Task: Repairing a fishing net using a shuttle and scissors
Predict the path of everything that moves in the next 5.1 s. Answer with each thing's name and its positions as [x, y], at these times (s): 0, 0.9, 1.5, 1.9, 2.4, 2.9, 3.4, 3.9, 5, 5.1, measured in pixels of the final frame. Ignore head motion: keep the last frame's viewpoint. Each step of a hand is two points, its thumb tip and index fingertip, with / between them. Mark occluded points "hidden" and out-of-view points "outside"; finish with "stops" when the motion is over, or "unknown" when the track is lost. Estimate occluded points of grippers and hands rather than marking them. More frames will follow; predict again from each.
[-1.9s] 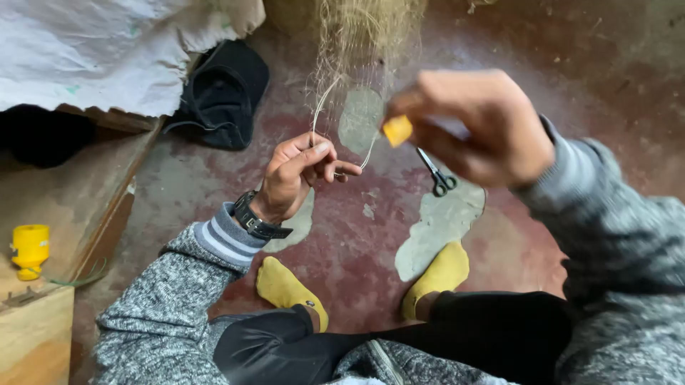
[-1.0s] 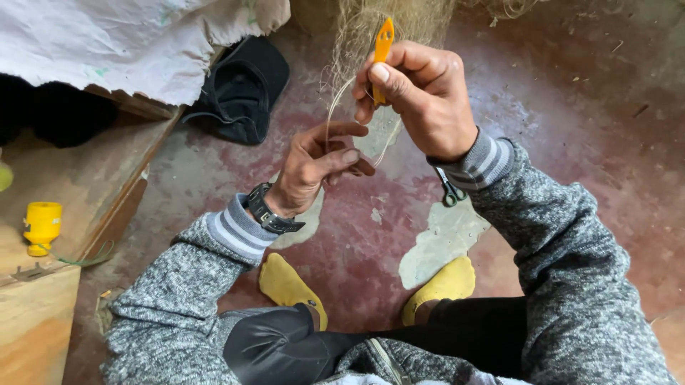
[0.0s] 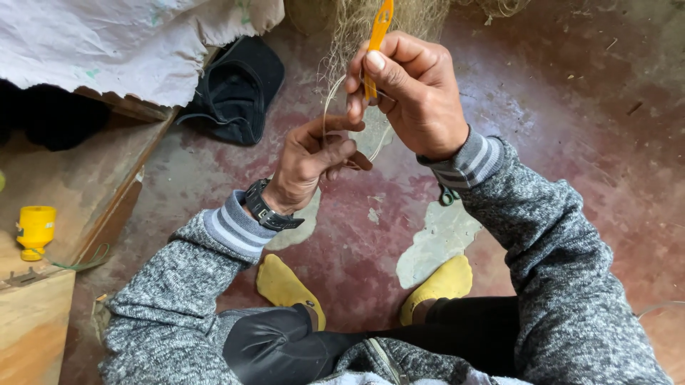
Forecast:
orange netting shuttle: [376, 45] [411, 88] [390, 113] [362, 119] [343, 146] [334, 232] [357, 162] [362, 124] [370, 92] [371, 89]
pale fishing net with edge cord: [359, 30] [375, 39] [378, 32] [378, 32] [386, 31] [372, 21] [366, 27] [372, 35] [362, 34] [360, 28]
left hand: [354, 145]/[361, 128] [334, 130]/[336, 132] [328, 127]/[332, 130] [334, 133]/[338, 136] [345, 133]/[349, 134] [330, 118]/[337, 118] [330, 123]/[335, 127] [331, 129]/[337, 131] [329, 130]/[328, 136] [330, 132]/[330, 136]
right hand: [369, 60]/[356, 73] [408, 96]/[407, 110] [386, 114]/[378, 107] [374, 123]/[369, 114] [359, 136]/[350, 133] [328, 243]/[323, 246] [360, 155]/[341, 155] [370, 124]/[360, 120] [376, 94]/[368, 98] [379, 87]/[374, 81]

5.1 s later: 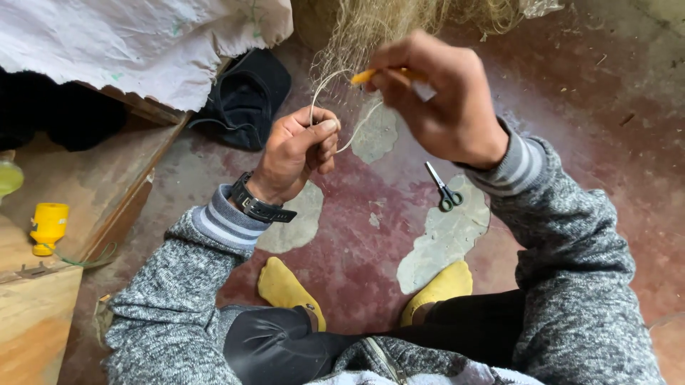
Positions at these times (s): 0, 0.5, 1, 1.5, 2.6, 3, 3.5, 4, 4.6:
orange netting shuttle: [370, 75] [340, 56] [295, 73] [311, 72] [330, 70] [333, 67] [349, 59] [313, 64] [288, 92]
pale fishing net with edge cord: [362, 30] [423, 21] [393, 37] [407, 38] [411, 33] [310, 44] [314, 43] [429, 34] [408, 38]
left hand: [334, 125]/[333, 129] [345, 122]/[344, 129] [341, 113]/[334, 130] [339, 119]/[315, 144] [325, 114]/[328, 109] [326, 110]/[328, 113] [327, 104]/[330, 107] [334, 114]/[335, 126] [330, 122]/[334, 121]
right hand: [378, 73]/[372, 68] [338, 41]/[332, 36] [290, 49]/[284, 50] [309, 44]/[302, 51] [333, 40]/[318, 39] [335, 38]/[327, 46] [355, 25]/[347, 53] [312, 23]/[304, 62] [281, 68]/[273, 73]

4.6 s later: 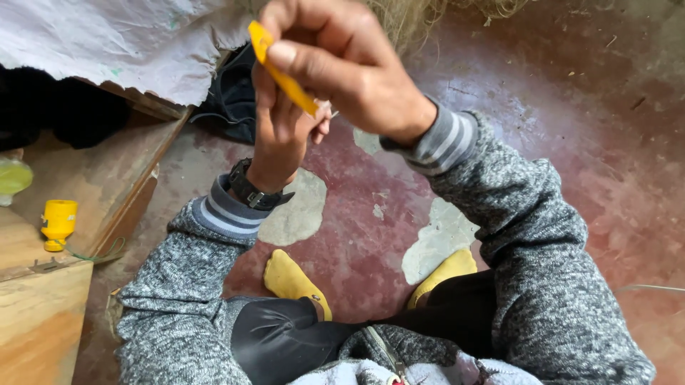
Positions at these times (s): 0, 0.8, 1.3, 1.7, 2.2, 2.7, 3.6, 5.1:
orange netting shuttle: [280, 75] [328, 100] [321, 179] [313, 80] [280, 66] [316, 53] [329, 96] [336, 112]
pale fishing net with edge cord: [407, 21] [358, 18] [345, 21] [349, 7] [405, 14] [308, 26] [329, 19] [352, 18]
left hand: [329, 110]/[333, 109] [317, 112]/[322, 108] [300, 84]/[305, 83] [311, 92]/[315, 93] [315, 92]/[321, 98] [315, 105]/[318, 108] [317, 111]/[317, 115] [326, 114]/[322, 123]
right hand: [272, 50]/[266, 57] [336, 106]/[323, 102] [330, 175]/[325, 184] [317, 88]/[309, 81] [289, 69]/[283, 69] [322, 47]/[316, 51] [336, 73]/[325, 88] [344, 97]/[336, 100]

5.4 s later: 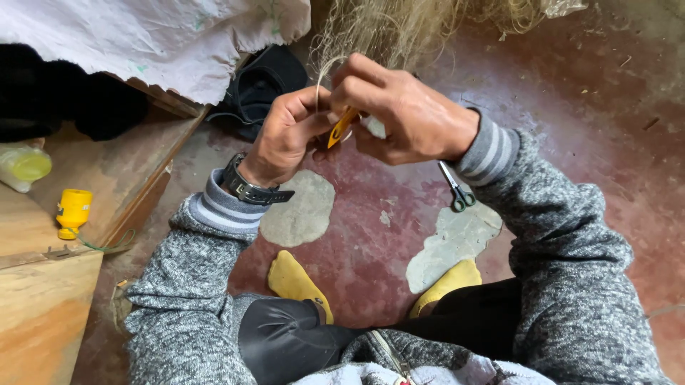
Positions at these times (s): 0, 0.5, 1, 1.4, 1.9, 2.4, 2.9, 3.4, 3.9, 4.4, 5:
orange netting shuttle: [344, 124] [350, 114] [399, 188] [398, 148] [389, 170] [399, 162] [405, 172] [427, 145] [392, 125] [364, 123] [377, 124]
pale fishing net with edge cord: [377, 30] [373, 26] [377, 43] [384, 46] [399, 42] [393, 43] [401, 43] [388, 35] [393, 40] stops
left hand: [340, 112]/[338, 118] [334, 100]/[338, 102] [349, 117]/[351, 120] [356, 121]/[361, 125] [371, 122]/[375, 125] [354, 117]/[372, 124] [370, 128]/[373, 135] [348, 114]/[355, 114] [348, 135]/[353, 138] [344, 137]/[350, 145] [354, 139]/[357, 145]
right hand: [358, 123]/[333, 111] [358, 141]/[355, 133] [395, 192]/[394, 195] [376, 152]/[373, 141] [386, 163]/[374, 165] [397, 159]/[380, 161] [400, 159]/[378, 162] [422, 145]/[410, 138] [390, 129]/[385, 122] [368, 126]/[367, 117] [368, 129]/[371, 113]

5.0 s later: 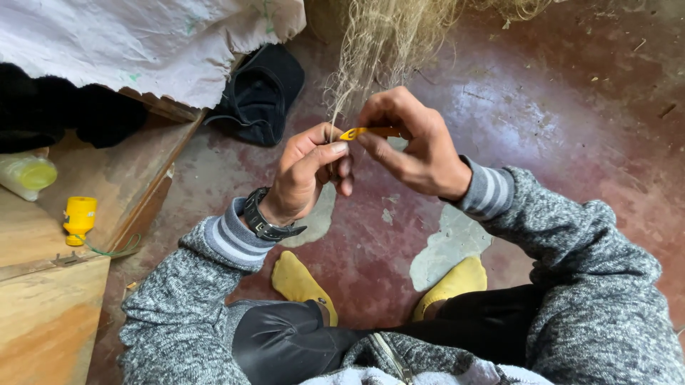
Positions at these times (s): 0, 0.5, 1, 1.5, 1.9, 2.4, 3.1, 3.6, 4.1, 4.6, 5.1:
orange netting shuttle: [365, 132] [405, 117] [365, 134] [381, 125] [365, 131] [370, 126] [371, 127] [362, 139] [420, 148] [393, 145] [380, 166]
left hand: [343, 146]/[348, 151] [346, 145]/[343, 151] [348, 139]/[355, 139] [341, 132]/[350, 143] [340, 134]/[350, 144] [338, 131]/[351, 143] [338, 132]/[348, 145] [344, 136]/[354, 149] [325, 131]/[338, 144] [324, 134]/[335, 155] [340, 138]/[346, 149]
right hand: [355, 137]/[358, 120] [410, 116]/[402, 116] [381, 120]/[366, 124] [387, 124]/[375, 121] [372, 125]/[374, 128] [365, 124]/[356, 119] [366, 125]/[359, 123] [352, 145]/[347, 125] [435, 140]/[436, 134] [378, 148]/[371, 143] [370, 166]/[352, 165]

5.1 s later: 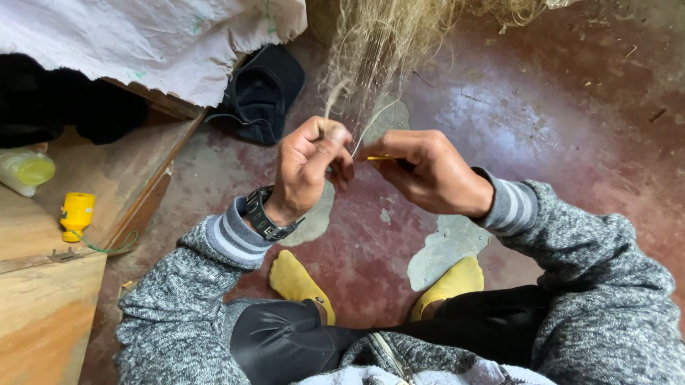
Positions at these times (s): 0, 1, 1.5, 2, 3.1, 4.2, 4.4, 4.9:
orange netting shuttle: [381, 158] [371, 171] [364, 166] [367, 130] [340, 126] [393, 104] [381, 128] [377, 155]
left hand: [342, 132]/[347, 143] [341, 149]/[346, 133] [350, 146]/[352, 146] [321, 127]/[329, 137] [319, 126]/[327, 138] [328, 128]/[330, 144] [326, 129]/[332, 133] [328, 132]/[337, 135]
right hand: [371, 159]/[353, 157] [369, 180]/[361, 182] [365, 167]/[339, 153] [369, 133]/[363, 135] [343, 124]/[337, 124] [382, 116]/[383, 114] [360, 134]/[353, 120] [372, 156]/[354, 154]

